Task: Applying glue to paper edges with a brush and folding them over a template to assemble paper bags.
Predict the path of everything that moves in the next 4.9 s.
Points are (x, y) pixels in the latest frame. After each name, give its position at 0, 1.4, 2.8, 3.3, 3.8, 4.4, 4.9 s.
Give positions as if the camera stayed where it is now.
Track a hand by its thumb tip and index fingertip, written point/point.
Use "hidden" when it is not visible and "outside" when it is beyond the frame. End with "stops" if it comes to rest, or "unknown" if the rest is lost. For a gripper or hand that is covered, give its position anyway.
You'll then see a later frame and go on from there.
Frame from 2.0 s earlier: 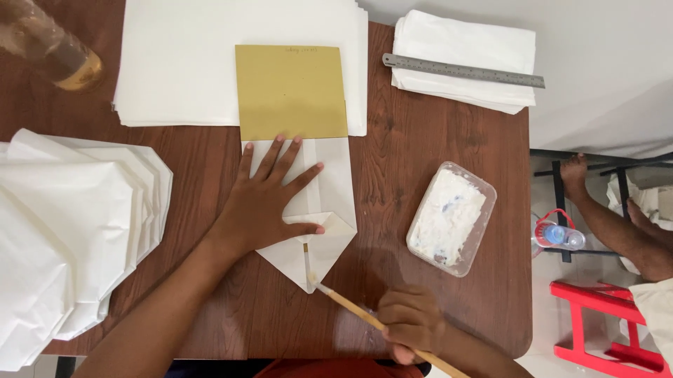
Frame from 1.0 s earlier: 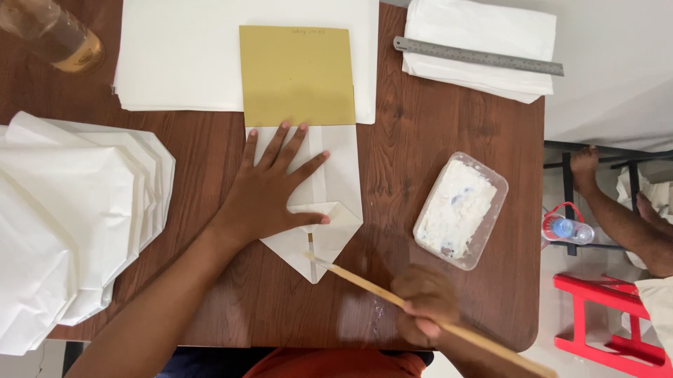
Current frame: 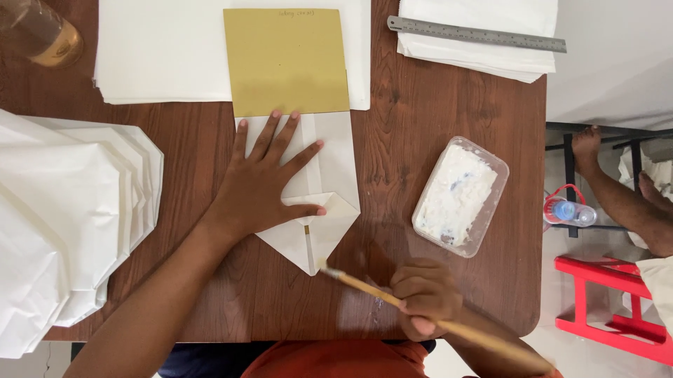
wooden-handled glue brush: (421, 312) (486, 186) stops
left hand: (324, 213)/(321, 141) (281, 151)/(278, 154) (260, 151)/(252, 165) (274, 155)/(257, 175) (269, 154)/(256, 174) (282, 260)/(283, 266) (286, 256)/(281, 268)
right hand: (423, 324)/(410, 310) (521, 199)/(508, 208) (307, 266)/(311, 264) (317, 290)/(318, 279) (321, 275)/(321, 285) (326, 275)/(324, 270) (342, 256)/(350, 254)

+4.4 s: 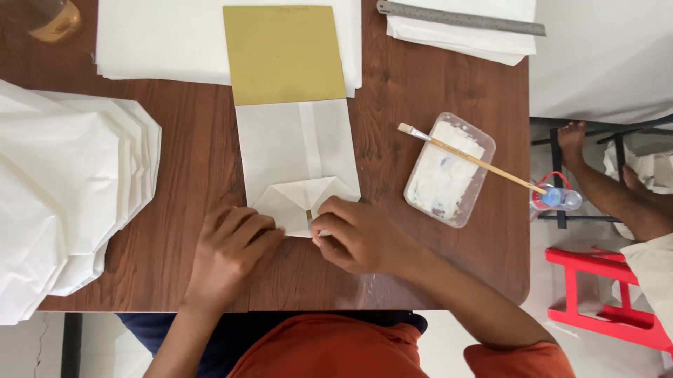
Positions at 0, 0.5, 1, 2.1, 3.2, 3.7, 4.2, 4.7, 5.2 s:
left hand: (276, 230)/(277, 235) (280, 223)/(275, 234) (288, 229)/(278, 234) (286, 211)/(279, 213) (280, 187)/(274, 184) (290, 209)/(274, 184) (284, 203)/(276, 183) (279, 225)/(277, 186) (275, 219)/(280, 188)
right hand: (318, 237)/(316, 234) (334, 225)/(342, 223) (328, 218)/(332, 218) (319, 213)/(327, 212) (325, 221)/(318, 193) (306, 204)/(317, 189) (311, 214)/(313, 180) (316, 216)/(316, 174) (305, 196)/(309, 180)

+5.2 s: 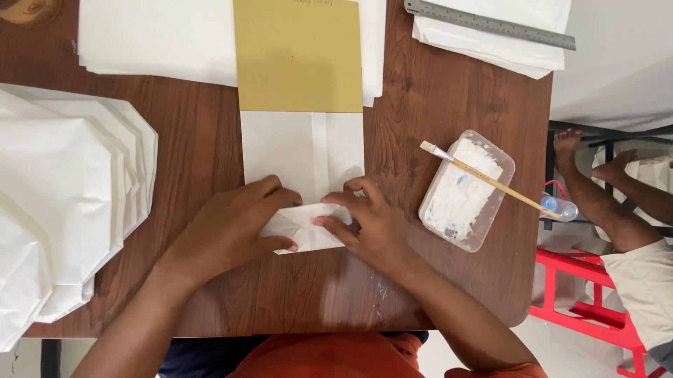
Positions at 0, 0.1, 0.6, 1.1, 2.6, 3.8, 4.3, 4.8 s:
yellow cardboard template: (301, 101) (301, 101) (301, 101) (301, 101) outside hidden (205, 299) (545, 121)
white folded paper bag: (304, 181) (304, 180) (308, 186) (307, 187) (217, 374) outside stops
left hand: (288, 243)/(294, 209) (288, 243)/(295, 216) (307, 290)/(296, 251) (302, 285)/(298, 262) outside unknown
right hand: (320, 218)/(326, 202) (322, 220)/(328, 213) (327, 272)/(333, 256) (346, 221)/(370, 190) (348, 374)/(338, 353) (132, 285)/(149, 218) (365, 297)/(350, 258) (525, 267)/(531, 237)

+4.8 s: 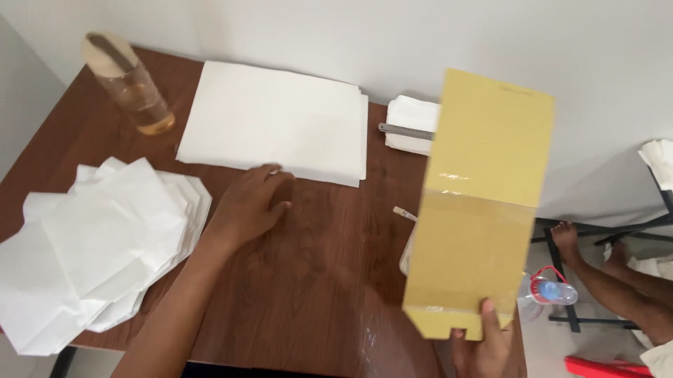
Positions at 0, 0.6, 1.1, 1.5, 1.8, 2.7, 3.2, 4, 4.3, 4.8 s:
yellow cardboard template: (482, 191) (518, 180) (515, 180) (513, 180) (504, 181) (316, 203) (315, 207) (322, 211) stops
white paper sheet: (273, 121) (277, 119) (271, 124) (283, 252) (293, 274) (289, 282) stops
left hand: (285, 202)/(291, 180) (278, 159)/(281, 163) (288, 162)/(292, 148) (320, 322)/(337, 314) (327, 321)/(322, 300) (276, 298)/(269, 267) (287, 296)/(270, 265) (292, 296)/(280, 262) stops
right hand: (486, 303)/(492, 282) (504, 276)/(514, 253) (503, 276)/(515, 254) (504, 275)/(517, 252) (508, 281)/(514, 257) (337, 303)/(365, 268) (325, 324)/(333, 297) (339, 327)/(343, 301) stops

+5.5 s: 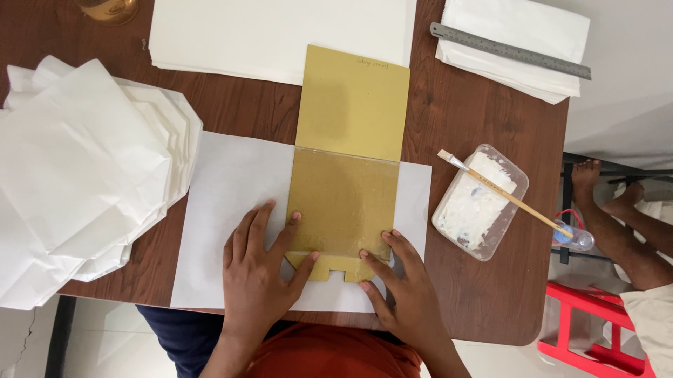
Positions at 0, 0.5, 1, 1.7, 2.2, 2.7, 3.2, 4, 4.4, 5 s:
white paper sheet: (303, 225) (303, 225) (297, 235) (344, 234) (340, 233) (336, 226) stops
left hand: (314, 251)/(297, 216) (209, 286)/(157, 261) (282, 311)/(282, 293) (344, 313)/(342, 286) (335, 265)/(354, 201) (338, 267)/(357, 208) (334, 252)/(357, 212) (297, 193)/(344, 193) (353, 212)/(332, 199) (349, 213)/(346, 184)
right hand: (364, 283)/(364, 254) (364, 284)/(364, 255) (365, 285)/(365, 254) (374, 284)/(368, 252) (371, 280)/(374, 242) (369, 278)/(377, 239) (368, 279)/(376, 239) (300, 350)/(279, 285) (326, 368)/(301, 321) (433, 249)/(426, 235)

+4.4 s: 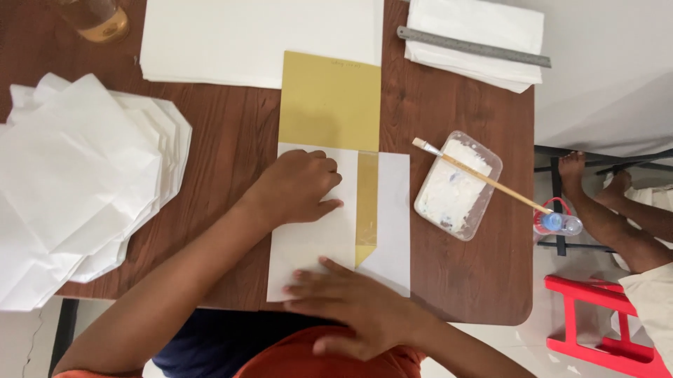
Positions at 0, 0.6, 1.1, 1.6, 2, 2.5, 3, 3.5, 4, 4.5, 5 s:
wooden-handled glue brush: (482, 176) (482, 176) (482, 176) (616, 173) (560, 205) (568, 214) (581, 217) (560, 175) (444, 221) (405, 234) (442, 188)
left hand: (338, 205)/(318, 193) (334, 204)/(329, 177) (334, 209)/(331, 175) (332, 207)/(336, 168) (320, 212)/(327, 171) (332, 205)/(333, 168) (330, 206)/(334, 166) (338, 232)/(340, 163) (340, 255)/(339, 153) stops
right hand: (316, 343)/(291, 303) (414, 230)/(406, 218) (528, 213)/(491, 205) (662, 204)/(624, 198) (572, 231)/(539, 225) (585, 239)/(545, 230) (601, 241)/(563, 234) (616, 180)/(582, 190) (457, 238)/(453, 235) (420, 255)/(420, 251) (456, 194)/(443, 201)

